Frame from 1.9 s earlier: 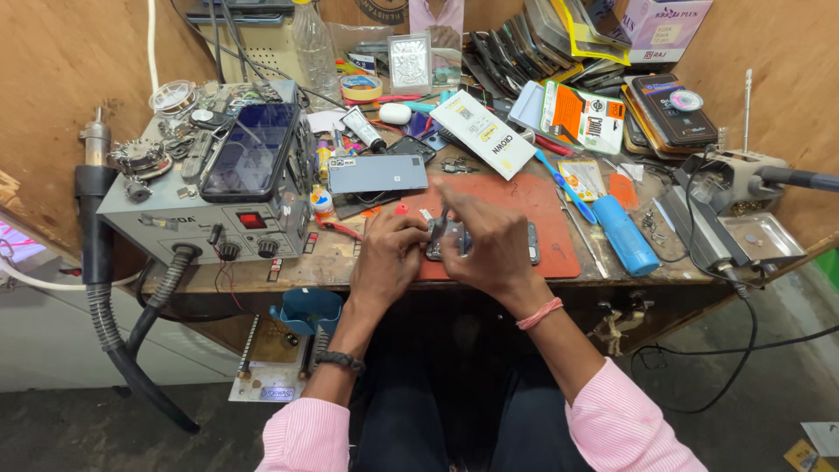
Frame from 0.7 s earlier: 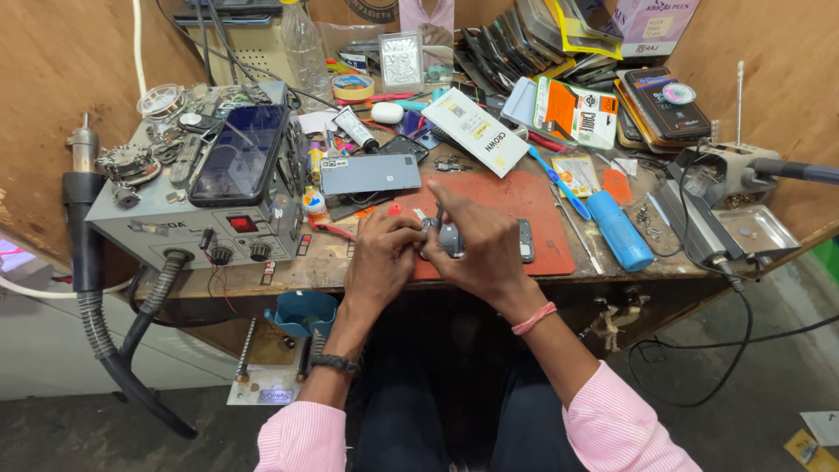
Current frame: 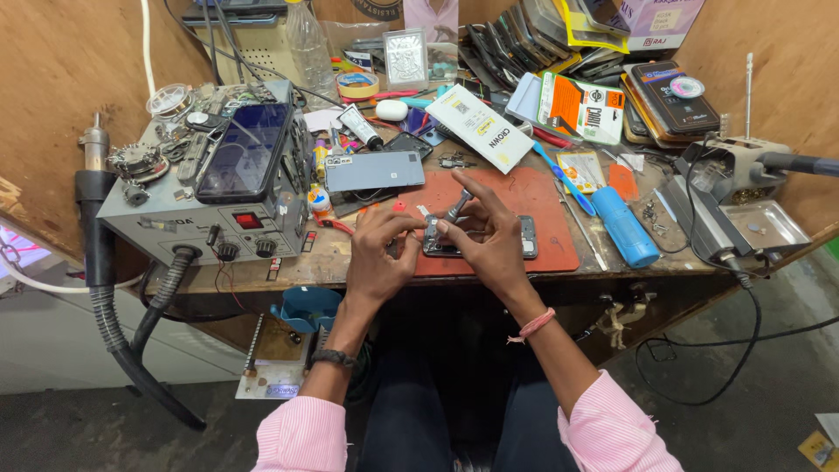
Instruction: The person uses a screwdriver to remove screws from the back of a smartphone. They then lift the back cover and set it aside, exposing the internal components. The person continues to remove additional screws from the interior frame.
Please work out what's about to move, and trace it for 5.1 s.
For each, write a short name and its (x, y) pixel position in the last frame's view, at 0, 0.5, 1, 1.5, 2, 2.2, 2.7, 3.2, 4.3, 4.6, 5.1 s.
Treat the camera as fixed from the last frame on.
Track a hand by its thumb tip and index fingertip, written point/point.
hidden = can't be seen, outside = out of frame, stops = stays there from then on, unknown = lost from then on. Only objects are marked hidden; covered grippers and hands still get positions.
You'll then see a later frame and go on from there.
small grey precision screwdriver: (458, 207) (462, 207) (463, 207) (463, 208) (461, 209) (458, 211) (453, 212) (429, 219) (502, 189) (498, 196) (480, 209)
left hand: (413, 234)/(422, 225) (412, 236)/(422, 229) (412, 238)/(422, 229) (412, 238)/(421, 230) (412, 238)/(422, 230) (412, 237)/(422, 230) (412, 238)/(422, 230) (417, 235)/(419, 227) (436, 224)/(429, 217) (440, 190)/(435, 187) (420, 239)/(438, 233)
right hand: (439, 227)/(456, 172) (443, 221)/(463, 168) (445, 222)/(464, 168) (445, 223)/(464, 171) (442, 226)/(459, 172) (439, 229)/(454, 176) (435, 232)/(450, 181) (424, 238)/(418, 183) (490, 191)/(526, 150) (484, 201)/(515, 158) (462, 222)/(482, 171)

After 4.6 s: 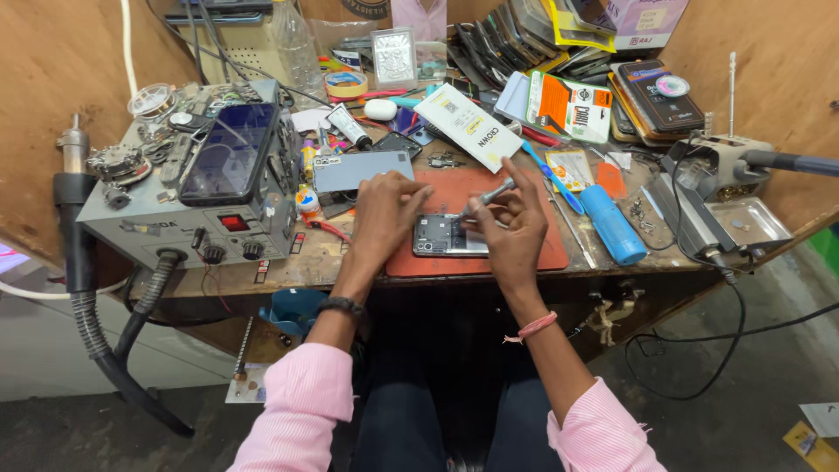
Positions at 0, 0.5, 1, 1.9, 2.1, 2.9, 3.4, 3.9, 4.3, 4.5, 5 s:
small grey precision screwdriver: (488, 197) (470, 210) (463, 212) (421, 232) (426, 227) (430, 222) (436, 220) (439, 215) (445, 219) stops
left hand: (429, 191)/(424, 188) (409, 241)/(428, 234) (408, 240)/(423, 237) (408, 240)/(413, 234) (411, 240)/(419, 235) (412, 239)/(420, 235) (411, 238)/(422, 233) (409, 237)/(420, 229) (354, 183)/(334, 160) (299, 150)/(254, 102) (294, 153)/(262, 113)
right hand: (474, 203)/(505, 159) (452, 223)/(472, 173) (444, 227)/(462, 176) (417, 240)/(400, 200) (425, 237)/(412, 186) (445, 236)/(417, 181) (452, 233)/(428, 175) (441, 234)/(434, 176) (449, 238)/(450, 175) (450, 240)/(456, 176) (451, 239)/(457, 176)

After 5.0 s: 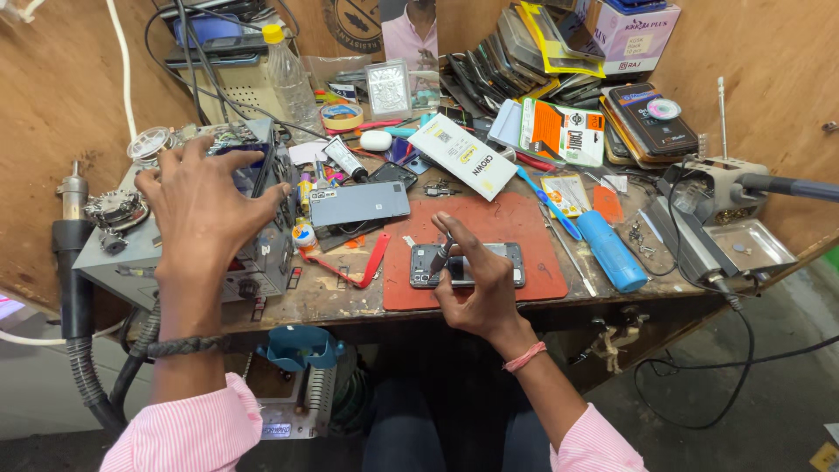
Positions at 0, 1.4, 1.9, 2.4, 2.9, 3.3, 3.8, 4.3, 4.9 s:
small grey precision screwdriver: (442, 254) (428, 253) (454, 230) (498, 221) (493, 230) (479, 239) (475, 242) (438, 263) (444, 251)
left hand: (288, 193)/(256, 156) (413, 268)/(416, 254) (410, 269)/(418, 256) (424, 246)/(417, 244) (408, 238)/(409, 226) (427, 267)/(438, 256) stops
right hand: (445, 273)/(447, 212) (445, 261)/(414, 205) (434, 246)/(454, 190) (478, 229)/(519, 182) (474, 241)/(508, 189) (456, 255)/(481, 202) (454, 256)/(478, 205) (426, 274)/(416, 238) (442, 263)/(428, 214)

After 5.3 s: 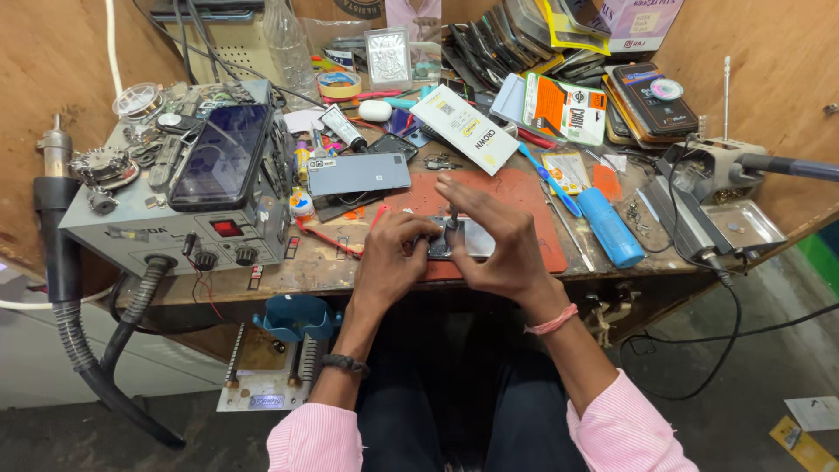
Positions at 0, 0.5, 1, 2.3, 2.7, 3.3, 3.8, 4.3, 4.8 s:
small grey precision screwdriver: (451, 223) (454, 222) (451, 224) (459, 216) (482, 205) (543, 197) (455, 190) (443, 192) (417, 191)
left hand: (423, 238)/(435, 229) (424, 237)/(436, 229) (424, 237)/(437, 229) (424, 236)/(437, 229) (445, 246)/(442, 233) (422, 196)/(417, 191) (405, 233)/(412, 229) stops
right hand: (457, 233)/(440, 184) (446, 233)/(444, 184) (446, 237)/(441, 187) (448, 238)/(455, 179) (465, 219)/(498, 162) (524, 201)/(575, 163) (434, 202)/(467, 150) (421, 205)/(446, 154) (407, 205)/(399, 164)

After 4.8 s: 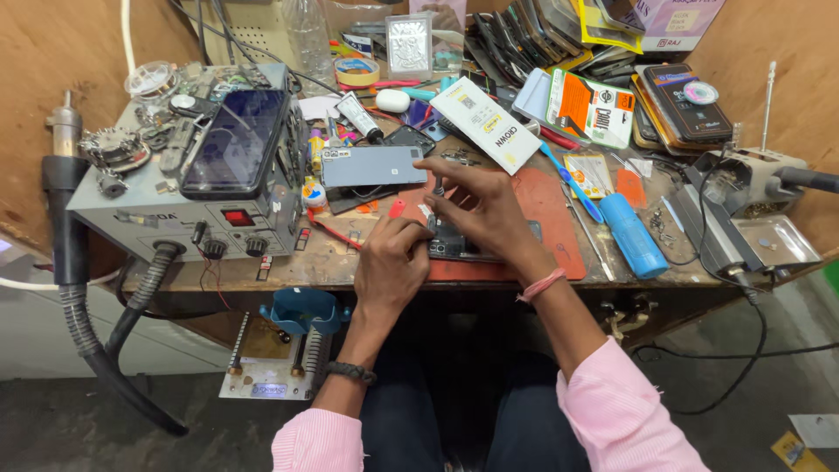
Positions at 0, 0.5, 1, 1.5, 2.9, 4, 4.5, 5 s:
small grey precision screwdriver: (438, 191) (438, 192) (443, 193) (446, 190) (442, 195) (458, 191) stops
right hand: (426, 205)/(420, 162) (435, 206)/(423, 156) (435, 201)/(432, 151) (441, 196)/(440, 146) (434, 208)/(440, 152) (444, 206)/(462, 149) stops

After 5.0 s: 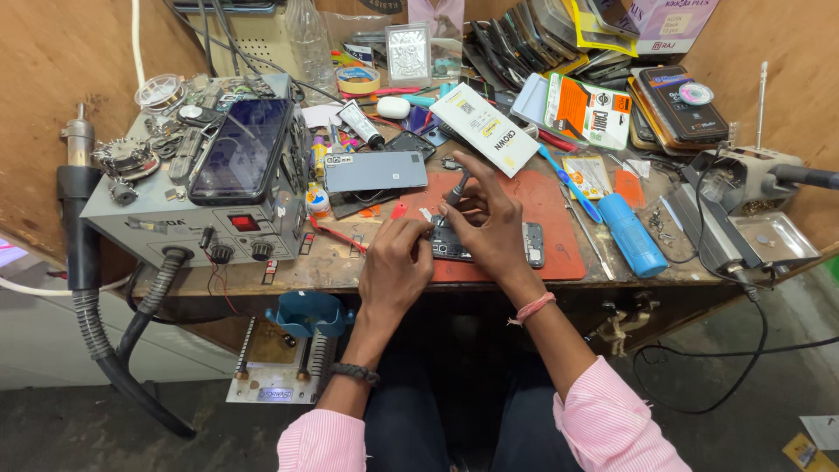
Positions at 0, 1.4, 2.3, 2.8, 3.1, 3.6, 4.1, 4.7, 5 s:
small grey precision screwdriver: (454, 193) (452, 192) (463, 189) (464, 189) (464, 190) (478, 195) (477, 202) (464, 207) (453, 216)
right hand: (441, 209)/(457, 152) (442, 208)/(450, 149) (450, 203)/(467, 150) (450, 201)/(467, 149) (449, 203)/(463, 151) (460, 208)/(480, 158) (459, 214)/(479, 164) (454, 218)/(455, 176) (465, 224)/(447, 171)

